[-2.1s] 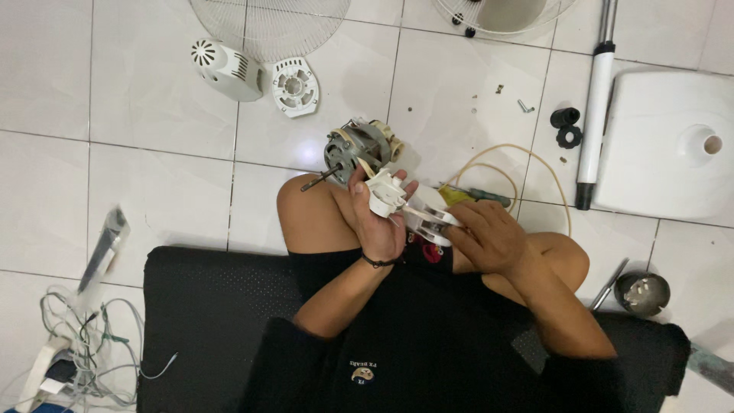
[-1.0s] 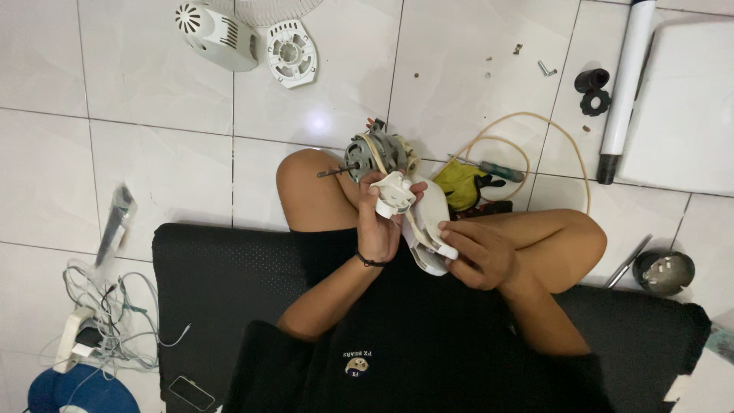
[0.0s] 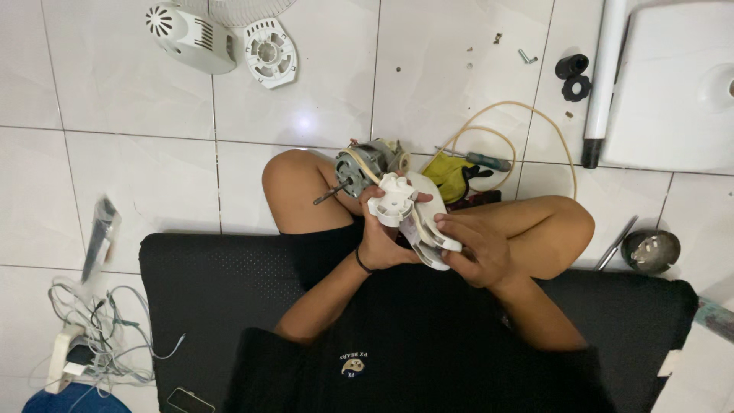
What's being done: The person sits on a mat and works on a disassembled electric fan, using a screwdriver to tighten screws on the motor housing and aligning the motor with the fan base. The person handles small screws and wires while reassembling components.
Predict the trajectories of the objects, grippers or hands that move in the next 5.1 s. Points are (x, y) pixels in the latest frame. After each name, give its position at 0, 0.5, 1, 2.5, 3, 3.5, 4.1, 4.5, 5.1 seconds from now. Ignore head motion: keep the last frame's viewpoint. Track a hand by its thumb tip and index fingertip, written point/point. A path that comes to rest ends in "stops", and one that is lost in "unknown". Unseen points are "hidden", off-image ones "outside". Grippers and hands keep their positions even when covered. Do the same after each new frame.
left hand: (428, 261)/(386, 194) (429, 261)/(386, 199) (419, 271)/(383, 199) (438, 282)/(392, 214) (437, 282)/(389, 214) (436, 284)/(391, 215) (432, 284)/(388, 209) (422, 278)/(401, 226) (413, 253)/(391, 212)
right hand: (443, 247)/(445, 222) (452, 259)/(445, 261) (447, 256)/(447, 254) (447, 264)/(443, 259) (450, 265)/(437, 256) (462, 272)/(439, 259) (446, 266)/(458, 222) (428, 255)/(431, 224) (413, 252)/(420, 217)

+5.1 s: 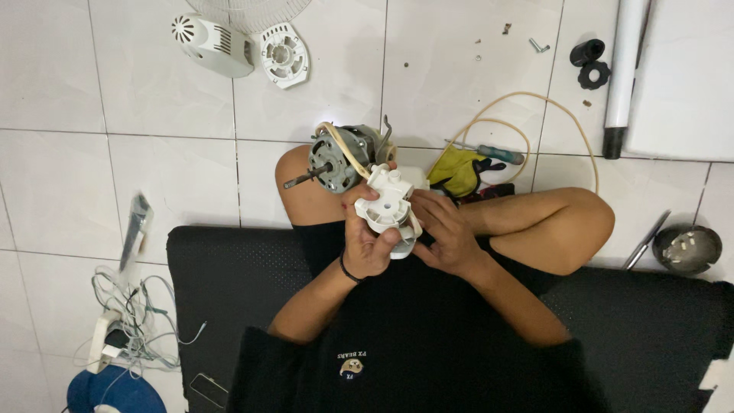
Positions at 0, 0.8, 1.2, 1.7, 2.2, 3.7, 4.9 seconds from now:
fan motor with white plastic neck housing: (376, 189) (367, 177) (367, 172) (370, 165) (382, 165) (382, 163) (380, 169)
green-handled screwdriver: (492, 151) (492, 151) (492, 151) (492, 151) (492, 151) (535, 128) (511, 123)
left hand: (395, 235)/(376, 196) (388, 220)/(365, 182) (383, 211)/(361, 179) (391, 211)/(367, 177) (402, 210)/(381, 172) stops
right hand: (404, 239)/(408, 203) (447, 203)/(451, 178) (499, 110)/(502, 106) (480, 101)/(482, 100) (478, 109)/(482, 107) (537, 147)/(549, 130) (517, 127)/(531, 121)

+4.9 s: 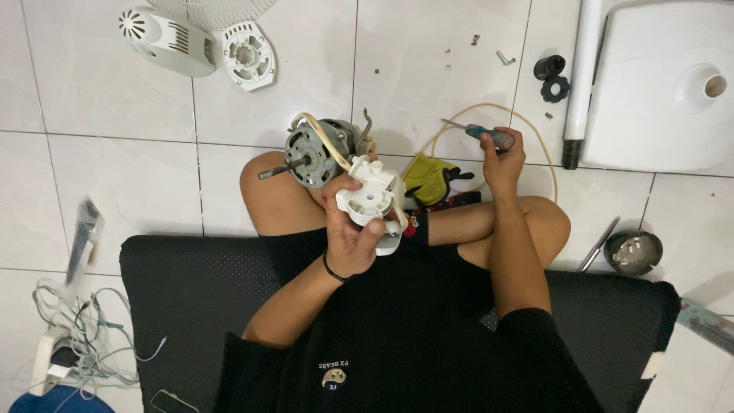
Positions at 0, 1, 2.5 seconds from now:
fan motor with white plastic neck housing: (358, 182) (368, 193) (375, 200)
green-handled screwdriver: (479, 132) (508, 272) (483, 281)
left hand: (381, 221)/(357, 183) (393, 232)/(372, 194) (398, 242)/(380, 202)
right hand: (484, 135)/(496, 129) (567, 285)/(553, 256) (510, 286)/(528, 263)

